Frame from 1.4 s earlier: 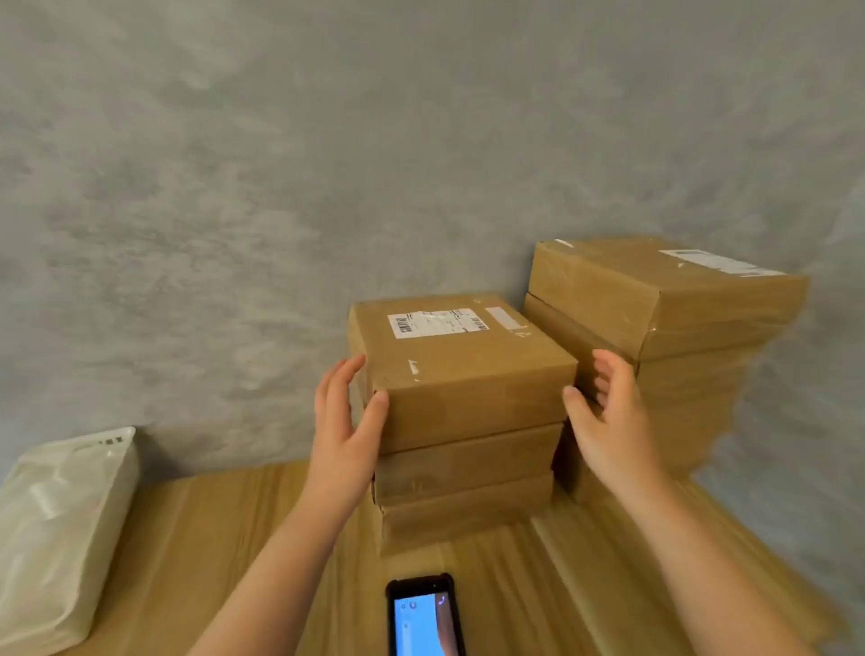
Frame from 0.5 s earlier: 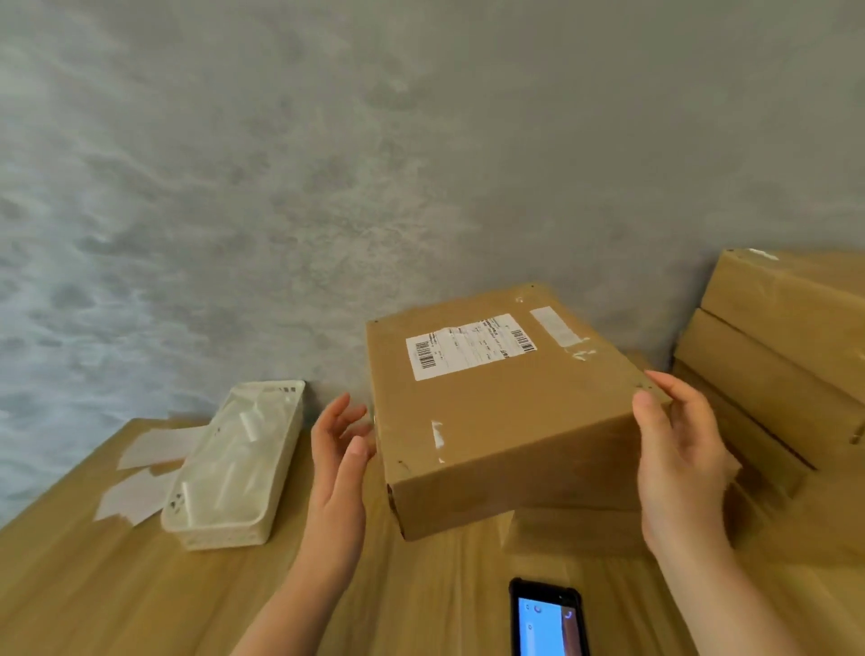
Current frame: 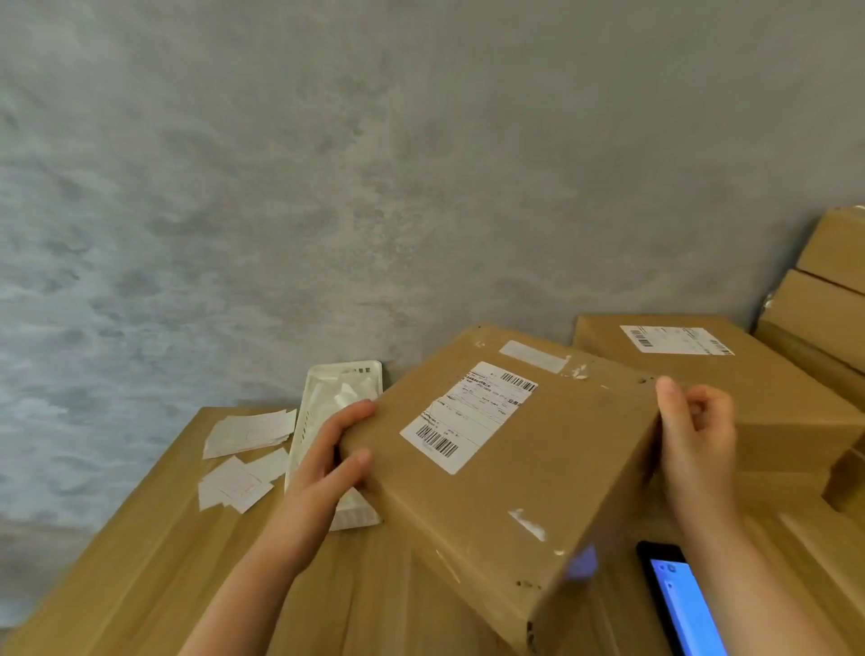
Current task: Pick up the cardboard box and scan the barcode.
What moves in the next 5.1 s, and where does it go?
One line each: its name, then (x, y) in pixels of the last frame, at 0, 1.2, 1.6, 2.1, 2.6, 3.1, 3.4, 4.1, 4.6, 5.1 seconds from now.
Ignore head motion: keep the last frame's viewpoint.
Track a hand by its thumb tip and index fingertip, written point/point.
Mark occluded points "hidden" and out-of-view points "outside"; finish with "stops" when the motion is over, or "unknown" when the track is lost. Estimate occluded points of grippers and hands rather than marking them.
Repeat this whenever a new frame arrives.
cardboard box with shipping label and white tape strip: (503, 467) (480, 481) stops
black handheld barcode scanner: (683, 606) (683, 606) (687, 625) (693, 627) (703, 583) (576, 577) (579, 577) (621, 567) (628, 581) (648, 582)
left hand: (371, 454)/(376, 406) (423, 565)/(390, 526) (413, 577)/(392, 516) (413, 583)/(392, 516) (411, 583)/(393, 516) (410, 583)/(393, 515) (408, 584)/(393, 516) (407, 584)/(392, 519) (409, 587)/(391, 516) (408, 580)/(390, 515)
right hand: (661, 378)/(671, 392) (565, 554)/(559, 508) (655, 607)/(697, 562) outside/(732, 590) (678, 635)/(717, 575) (564, 632)/(584, 573) (564, 634)/(584, 569) (616, 627)/(625, 561) (623, 648)/(635, 582) (643, 644)/(661, 584)

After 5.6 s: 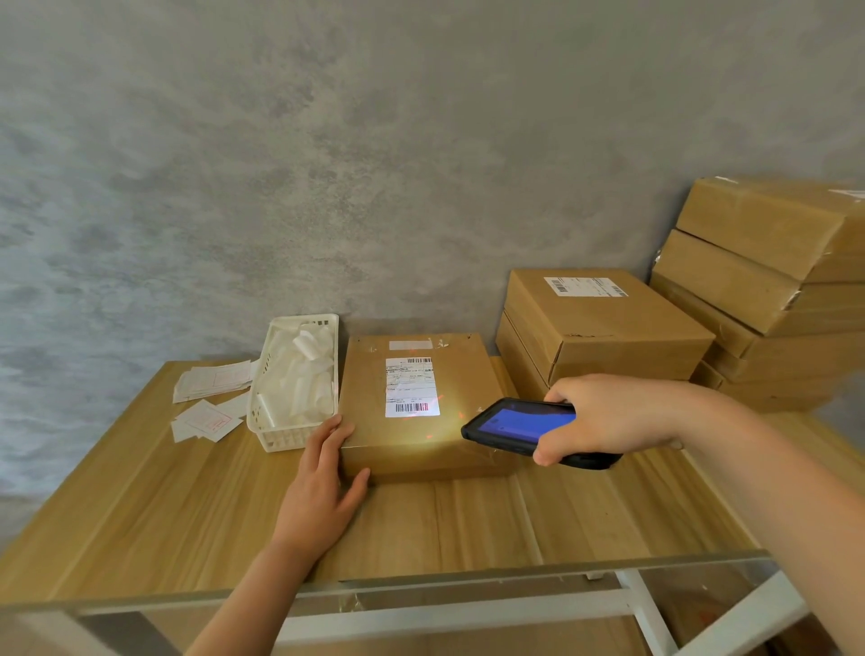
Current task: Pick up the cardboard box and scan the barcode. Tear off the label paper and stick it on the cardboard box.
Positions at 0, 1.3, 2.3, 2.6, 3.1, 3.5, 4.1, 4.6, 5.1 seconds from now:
black handheld barcode scanner: (538, 431) (547, 430) (573, 487) (576, 478) stops
white sticker label with red stamp: (208, 421) (208, 421) (208, 421) (208, 421) (208, 421) (216, 422) (189, 401) (323, 367) (404, 381)
left hand: (366, 470)/(350, 425) (366, 470)/(350, 423) (370, 471)/(350, 423) (346, 466)/(333, 432) (206, 433)/(211, 418) (198, 416)/(193, 394) (156, 379)/(165, 375) (315, 378)/(325, 363) (346, 373)/(360, 375)
right hand: (527, 456)/(544, 430) (536, 457)/(564, 433) (555, 509)/(593, 483) (538, 451)/(554, 413) (348, 407)/(345, 388) (352, 401)/(350, 398) (354, 394)/(348, 390) (342, 367)/(344, 363) (415, 371)/(410, 368)

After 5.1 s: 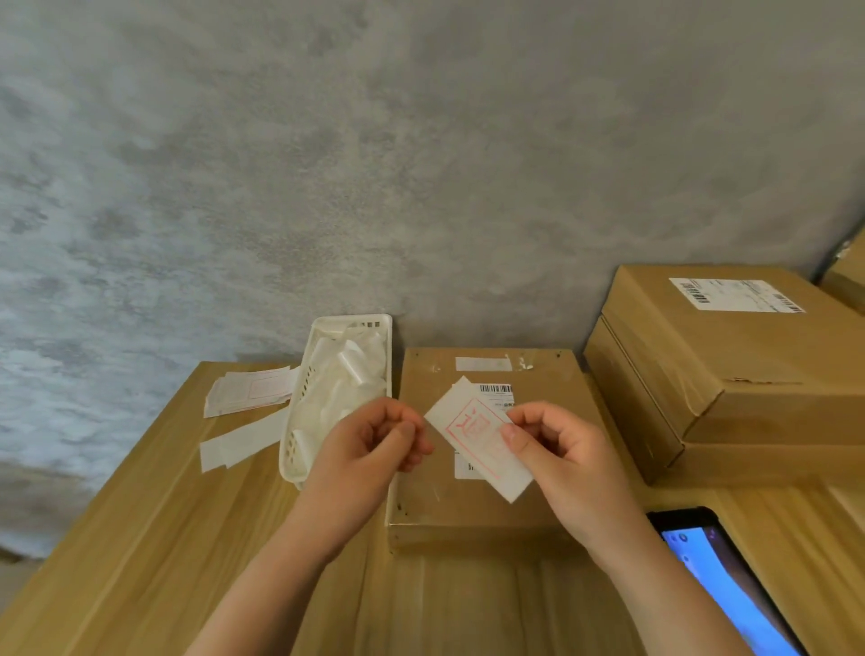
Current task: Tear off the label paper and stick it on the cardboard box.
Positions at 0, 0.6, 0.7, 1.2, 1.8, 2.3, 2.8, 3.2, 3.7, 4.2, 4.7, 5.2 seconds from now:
white sticker label with red stamp: (484, 438) (503, 450) (505, 450) (491, 417) (470, 421) (518, 392) (501, 388) (514, 381) (483, 435) (521, 474) (533, 494) (532, 497)
left hand: (406, 426)/(425, 431) (437, 432)/(451, 435) (440, 434)/(454, 438) (464, 429)/(477, 437) (479, 437)/(479, 435) (314, 389)/(324, 393) (314, 364)/(299, 372) (311, 342)/(313, 344) (470, 417)/(469, 423) (472, 440)/(479, 454) (492, 472)/(492, 472) (495, 480)/(485, 462)
right hand: (503, 430)/(496, 426) (523, 438)/(514, 432) (523, 437)/(515, 433) (492, 453)/(496, 435) (483, 440)/(479, 447) (561, 387)/(546, 396) (534, 385)/(522, 394) (542, 377)/(530, 387) (475, 460)/(473, 460) (550, 455)/(547, 476) (557, 467)/(577, 490) (553, 475)/(575, 473)

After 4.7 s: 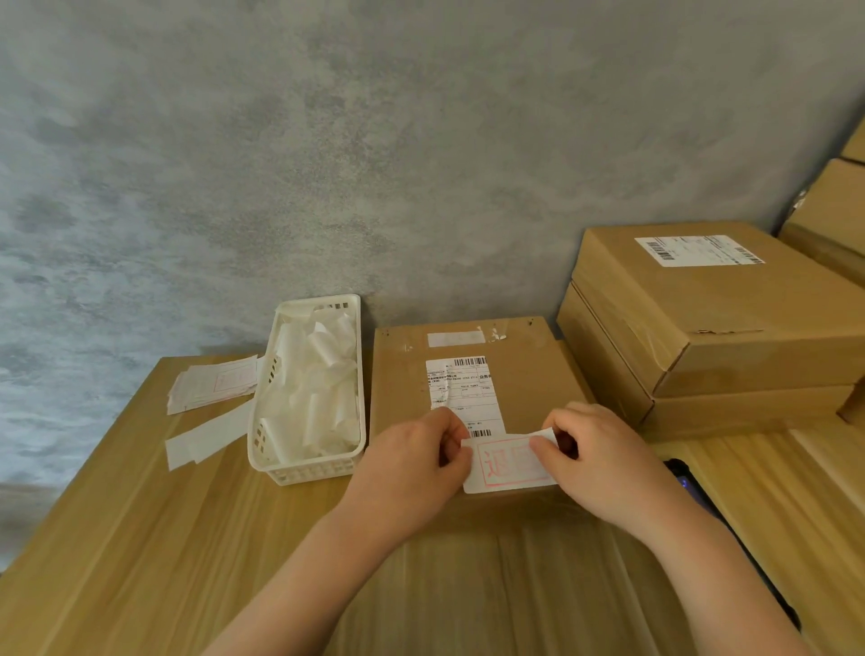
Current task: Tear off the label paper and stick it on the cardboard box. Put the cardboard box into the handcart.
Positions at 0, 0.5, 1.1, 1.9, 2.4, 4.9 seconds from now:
cardboard box with shipping label and white tape strip: (480, 408) (480, 408) (480, 408) (490, 417) (492, 370) hidden
white sticker label with red stamp: (510, 461) (509, 463) (509, 465) (518, 470) (529, 468) hidden
left hand: (466, 442)/(466, 442) (470, 451)/(459, 433) (462, 477)/(462, 451) (370, 479)/(377, 441) (332, 405)/(384, 415) unknown
right hand: (531, 432)/(552, 453) (528, 440)/(549, 436) (559, 463)/(551, 437) (614, 440)/(595, 421) (644, 387)/(597, 394) unknown

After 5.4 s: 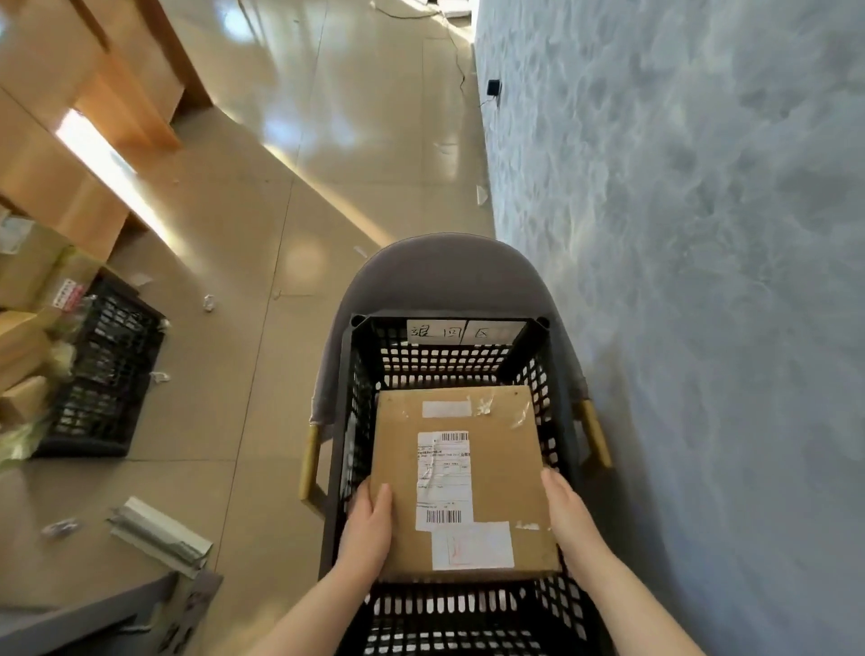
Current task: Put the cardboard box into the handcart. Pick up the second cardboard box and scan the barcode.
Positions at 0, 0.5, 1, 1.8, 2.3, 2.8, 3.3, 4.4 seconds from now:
cardboard box with shipping label and white tape strip: (462, 480) (447, 431) (445, 430) (445, 432) (445, 432) hidden hidden hidden
white sticker label with red stamp: (472, 545) (453, 478) (452, 477) hidden hidden hidden hidden hidden
left hand: (385, 482)/(374, 473) (394, 429)/(384, 422) (397, 430)/(378, 424) (525, 637)/(538, 601) unknown
right hand: (537, 466)/(525, 465) (486, 434)/(501, 424) (484, 431)/(501, 417) outside unknown

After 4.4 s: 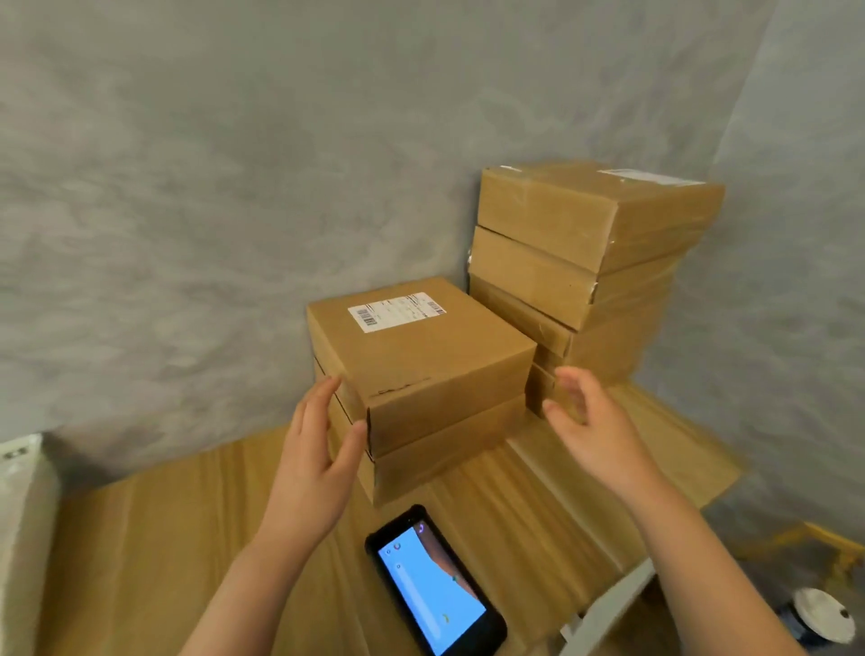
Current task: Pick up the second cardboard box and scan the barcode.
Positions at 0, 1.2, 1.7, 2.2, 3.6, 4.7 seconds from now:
cardboard box with shipping label and dark scuff: (419, 354) (249, 487) (229, 527) (222, 536) (201, 523) (201, 523)
black handheld barcode scanner: (435, 584) (435, 584) (435, 584) (435, 584) (426, 583) (287, 627)
left hand: (360, 420)/(342, 374) outside/(115, 652) outside outside outside/(9, 631) outside/(22, 622)
right hand: (541, 399)/(555, 363) (351, 471)/(362, 419) (336, 524)/(359, 470) outside/(201, 649) (391, 634)/(446, 544) outside/(312, 606)

